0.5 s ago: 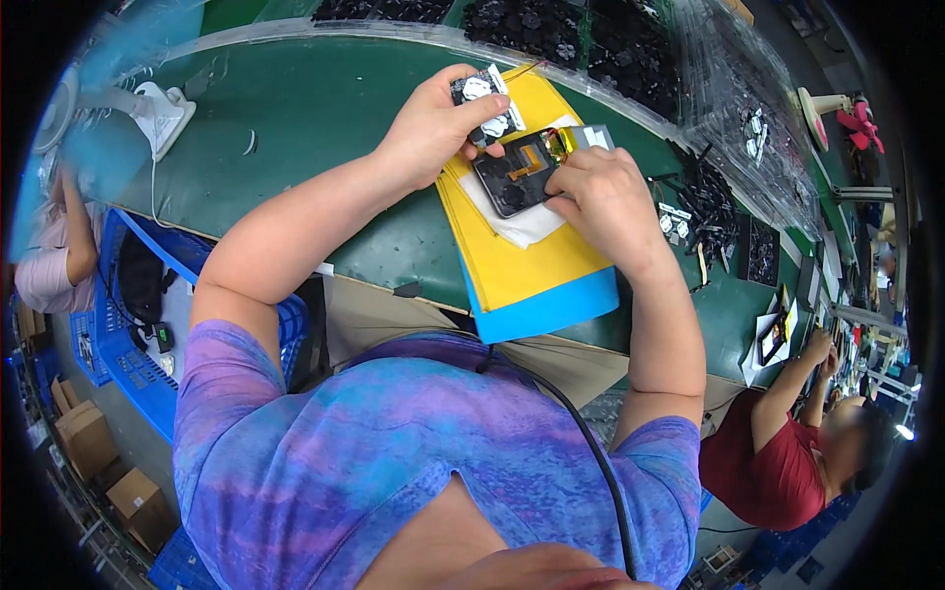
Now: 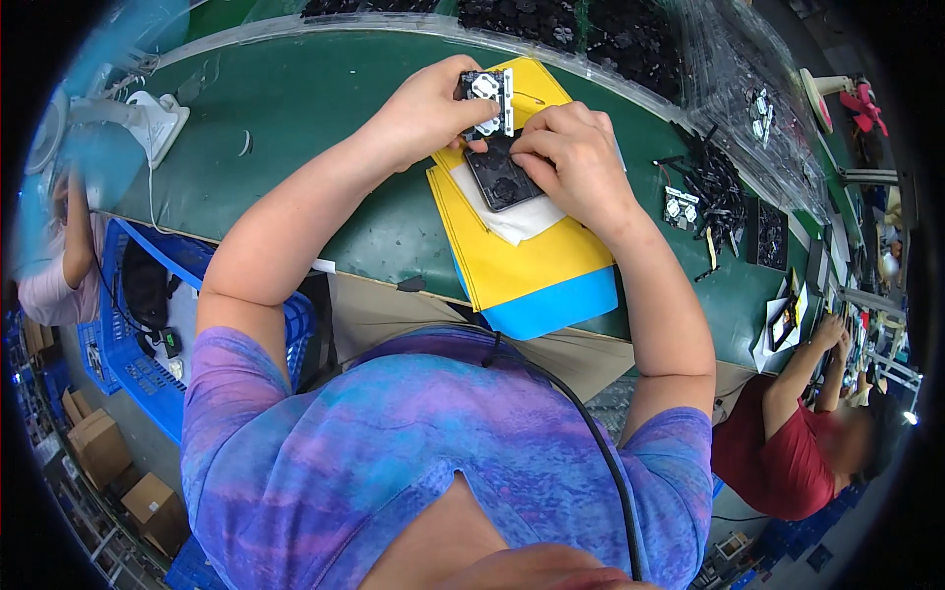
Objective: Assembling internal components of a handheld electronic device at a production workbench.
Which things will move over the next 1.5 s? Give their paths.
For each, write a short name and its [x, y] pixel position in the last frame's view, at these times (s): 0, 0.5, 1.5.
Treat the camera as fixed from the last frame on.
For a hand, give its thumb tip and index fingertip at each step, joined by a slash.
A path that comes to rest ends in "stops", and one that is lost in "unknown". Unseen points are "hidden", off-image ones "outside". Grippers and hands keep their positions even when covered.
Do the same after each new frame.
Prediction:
small circuit board with white button pads: [486, 103] [493, 105] [514, 119]
left hand: [499, 107]/[488, 95] [498, 111]/[490, 111] [512, 127]/[499, 128]
right hand: [524, 164]/[522, 156] [531, 141]/[532, 133] [532, 135]/[539, 137]

